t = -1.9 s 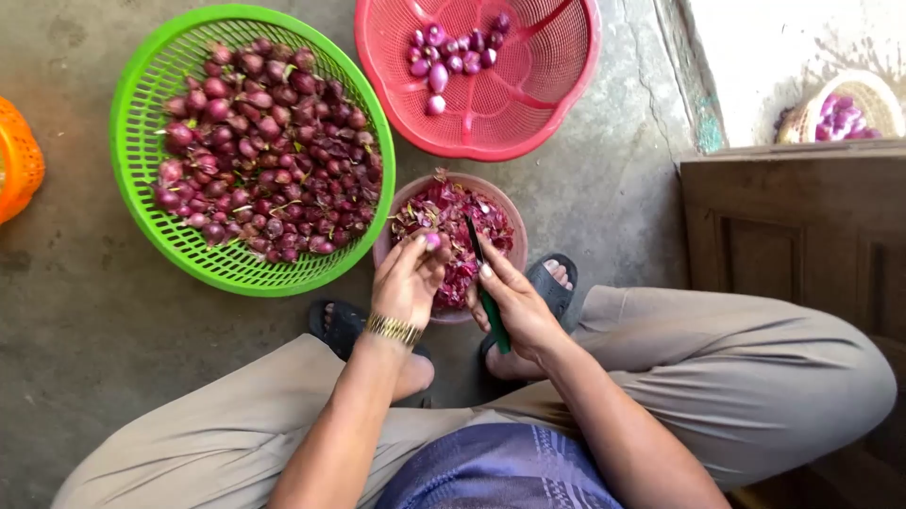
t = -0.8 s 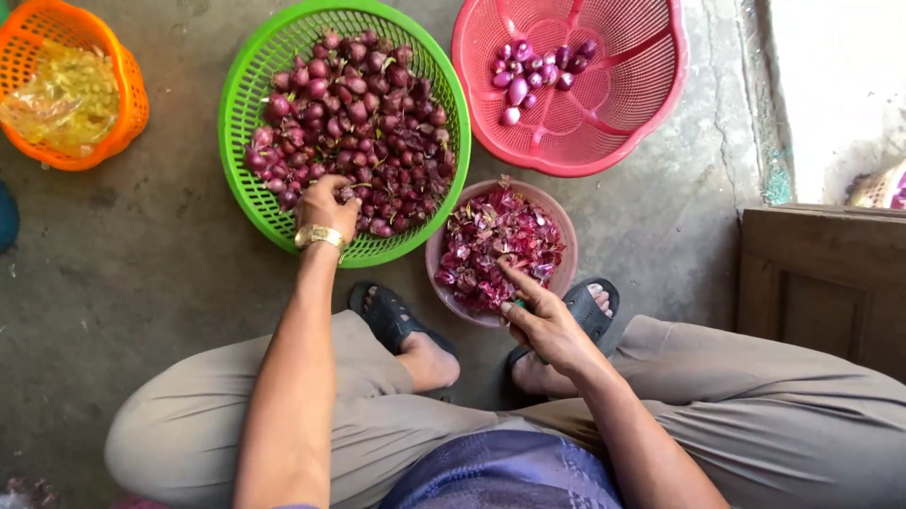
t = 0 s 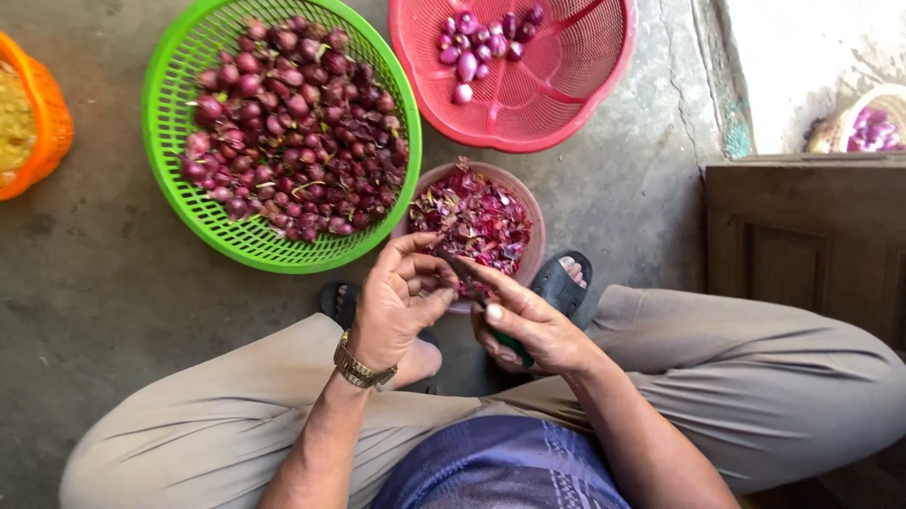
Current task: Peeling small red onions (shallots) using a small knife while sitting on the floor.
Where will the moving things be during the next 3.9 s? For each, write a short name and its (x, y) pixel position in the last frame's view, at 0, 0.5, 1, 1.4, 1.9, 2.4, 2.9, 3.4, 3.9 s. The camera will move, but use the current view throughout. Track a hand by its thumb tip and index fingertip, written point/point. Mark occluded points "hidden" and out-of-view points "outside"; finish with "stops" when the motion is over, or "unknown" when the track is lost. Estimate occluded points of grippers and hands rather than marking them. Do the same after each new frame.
small red shallot: (439, 263) (446, 279) (447, 283) (463, 277) (445, 269) (455, 283) (453, 279) (455, 277) (451, 269)
left hand: (453, 293)/(432, 237) (464, 286)/(452, 263) (465, 296)/(448, 279) (467, 294)/(460, 267) (438, 277)/(433, 253) (472, 293)/(456, 276) (450, 283)/(444, 264) (448, 280)/(447, 262) (451, 279)/(445, 256)
right hand: (491, 306)/(463, 258) (490, 328)/(467, 269) (485, 323)/(462, 277) (493, 294)/(479, 267) (494, 301)/(480, 262) (483, 315)/(463, 271) (485, 293)/(473, 272) (493, 292)/(482, 268) (490, 302)/(471, 243)

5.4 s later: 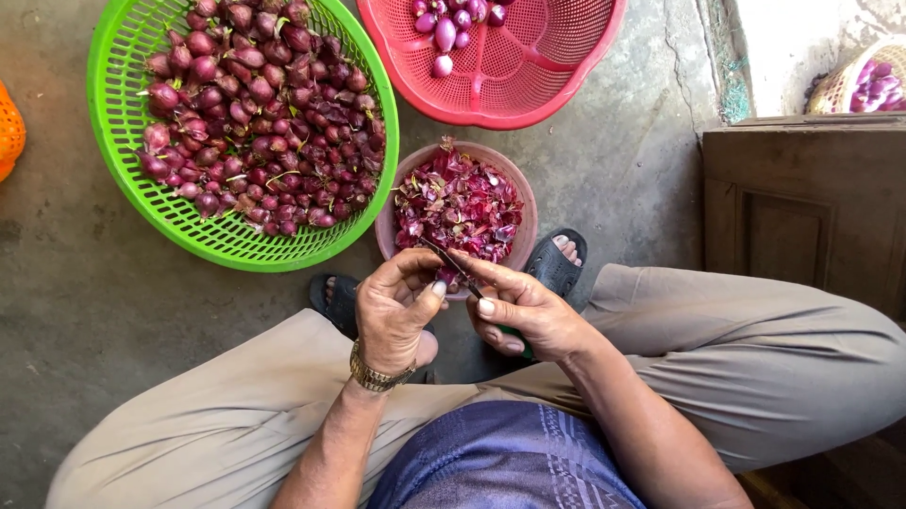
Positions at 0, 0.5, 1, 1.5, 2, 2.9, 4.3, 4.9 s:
small green-handled knife: (476, 291) (488, 284) (480, 292) (476, 297) (497, 262) (483, 270) (470, 305) (473, 290)
small red shallot: (443, 279) (441, 273) (444, 274) (441, 276) (441, 246) hidden hidden hidden
small red shallot: hidden hidden hidden hidden hidden hidden (436, 290) (454, 284)
left hand: (446, 286)/(435, 268) (434, 284)/(434, 267) (447, 279)/(431, 266) (452, 281)/(432, 272) (433, 249)/(435, 227) (308, 224)/(292, 212) (454, 295)/(436, 278) (461, 291)/(450, 274)
right hand: (483, 303)/(455, 252) (489, 282)/(473, 236) (484, 299)/(461, 250) (481, 308)/(451, 249) (497, 257)/(490, 213) (472, 282)/(463, 231) (475, 321)/(450, 272) (478, 298)/(458, 268)

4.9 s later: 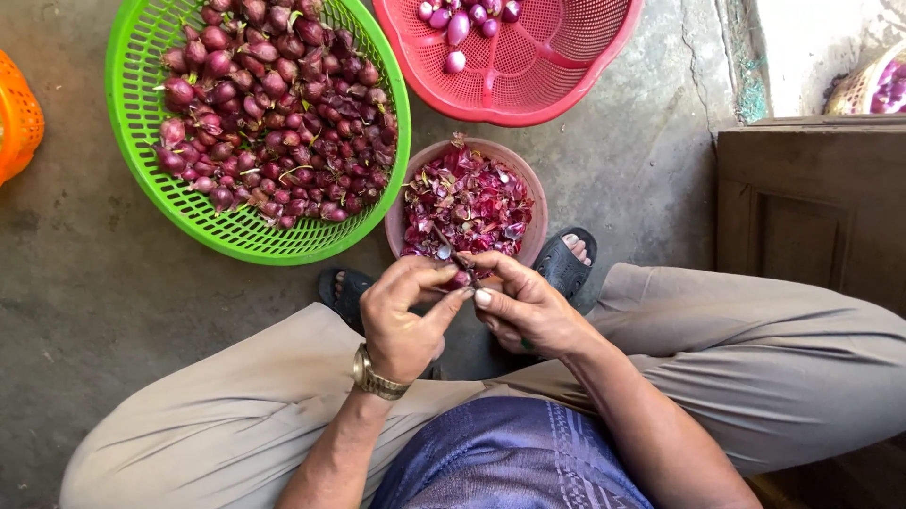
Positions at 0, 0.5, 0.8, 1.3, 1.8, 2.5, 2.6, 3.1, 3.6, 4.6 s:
small red shallot: (459, 279) (426, 253) (444, 268) (461, 276) (463, 280) (460, 266) (464, 268) (451, 263) stops
left hand: (466, 286)/(455, 268) (422, 256)/(419, 246) (453, 273)/(437, 260) (464, 281)/(457, 277) (464, 274)/(460, 270) (450, 271)/(450, 260) (457, 277)/(446, 257) (449, 273)/(435, 257) (442, 267)/(437, 248) (450, 275)/(437, 251)
right hand: (483, 294)/(464, 263) (493, 294)/(472, 241) (481, 315)/(457, 257) (482, 298)/(467, 267) (480, 289)/(469, 264) (497, 287)/(479, 245) (494, 287)/(481, 243) (478, 316)/(458, 251) (491, 292)/(473, 236) (485, 299)/(462, 252)

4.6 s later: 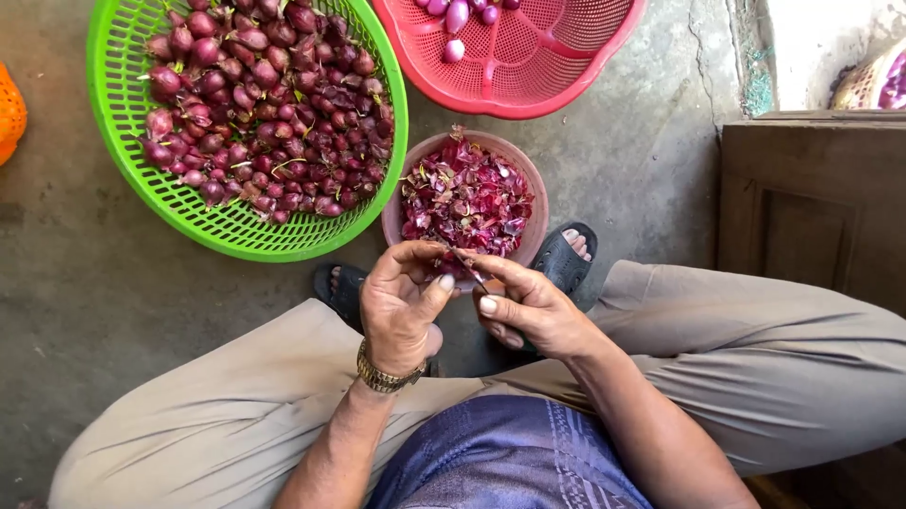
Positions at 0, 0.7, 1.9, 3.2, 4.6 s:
small green-handled knife: (484, 290) (485, 285) (499, 276) (479, 290) (528, 257)
small red shallot: (446, 266) (446, 261) (448, 263) (452, 267) (473, 272)
left hand: (450, 276)/(437, 251) (449, 269)/(438, 251) (450, 274)/(441, 254) (462, 278)/(448, 262) (476, 290)/(467, 270)
right hand: (486, 300)/(462, 252) (485, 292)/(469, 246) (493, 270)/(481, 225) (487, 307)/(459, 259) (486, 287)/(510, 195)

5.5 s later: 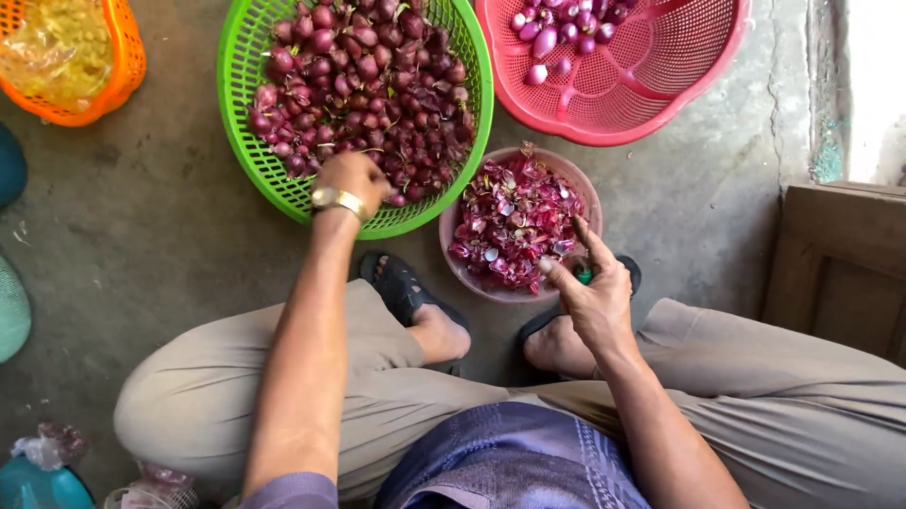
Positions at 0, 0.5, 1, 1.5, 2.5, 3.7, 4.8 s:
small green-handled knife: (583, 267) (537, 268) (530, 271) (539, 304) (555, 301) (554, 288) (542, 294)
small red shallot: (601, 140) (637, 62) stops
small red shallot: hidden hidden hidden (482, 243) (495, 262) (507, 265) (509, 268)
left hand: (384, 184)/(381, 183) (408, 204)/(401, 194) (411, 201)/(406, 196) (486, 257)/(481, 233) (490, 257)/(498, 237) (494, 259)/(503, 250) (506, 272)/(502, 257)
right hand: (545, 266)/(573, 222) (516, 287)/(535, 225) (523, 288)/(519, 234) (537, 309)/(518, 253) (552, 291)/(538, 258) (555, 294)/(544, 255) (543, 306)/(528, 256)

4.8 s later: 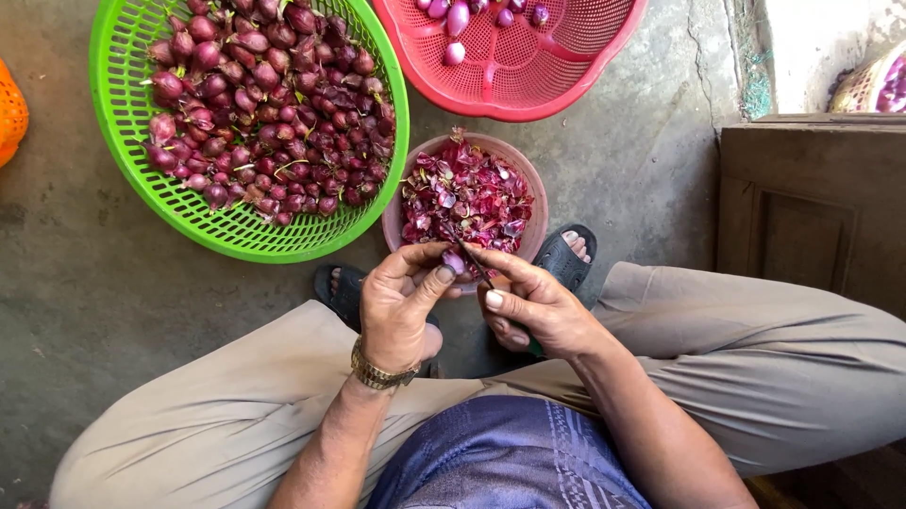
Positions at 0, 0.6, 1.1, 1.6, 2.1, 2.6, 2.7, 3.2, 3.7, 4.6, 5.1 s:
small green-handled knife: (490, 284) (489, 282) (513, 251) (491, 265) (491, 273) (487, 275) (484, 291) (476, 296) (475, 283) (474, 289) (481, 283)
small red shallot: (453, 262) (453, 261) (449, 162) hidden hidden hidden hidden hidden hidden hidden hidden
small red shallot: hidden hidden hidden hidden (353, 171) (430, 260) (433, 264) (441, 270) (454, 271) (443, 265) (455, 268)
left hand: (449, 267)/(444, 250) (454, 267)/(445, 241) (433, 157)/(431, 146) (341, 180)/(328, 167) (359, 171)/(349, 160) (436, 277)/(426, 248) (441, 281)/(429, 253) (458, 287)/(436, 263) (467, 281)/(446, 263) (450, 279)/(430, 254) (463, 282)/(450, 260)
right hand: (493, 297)/(469, 246) (493, 295)/(471, 244) (516, 246)/(505, 207) (476, 280)/(476, 216) (484, 270)/(468, 228) (499, 283)/(474, 242) (488, 309)/(465, 255) (480, 316)/(458, 262) (478, 292)/(467, 265) (481, 307)/(462, 255) (485, 291)/(475, 259)

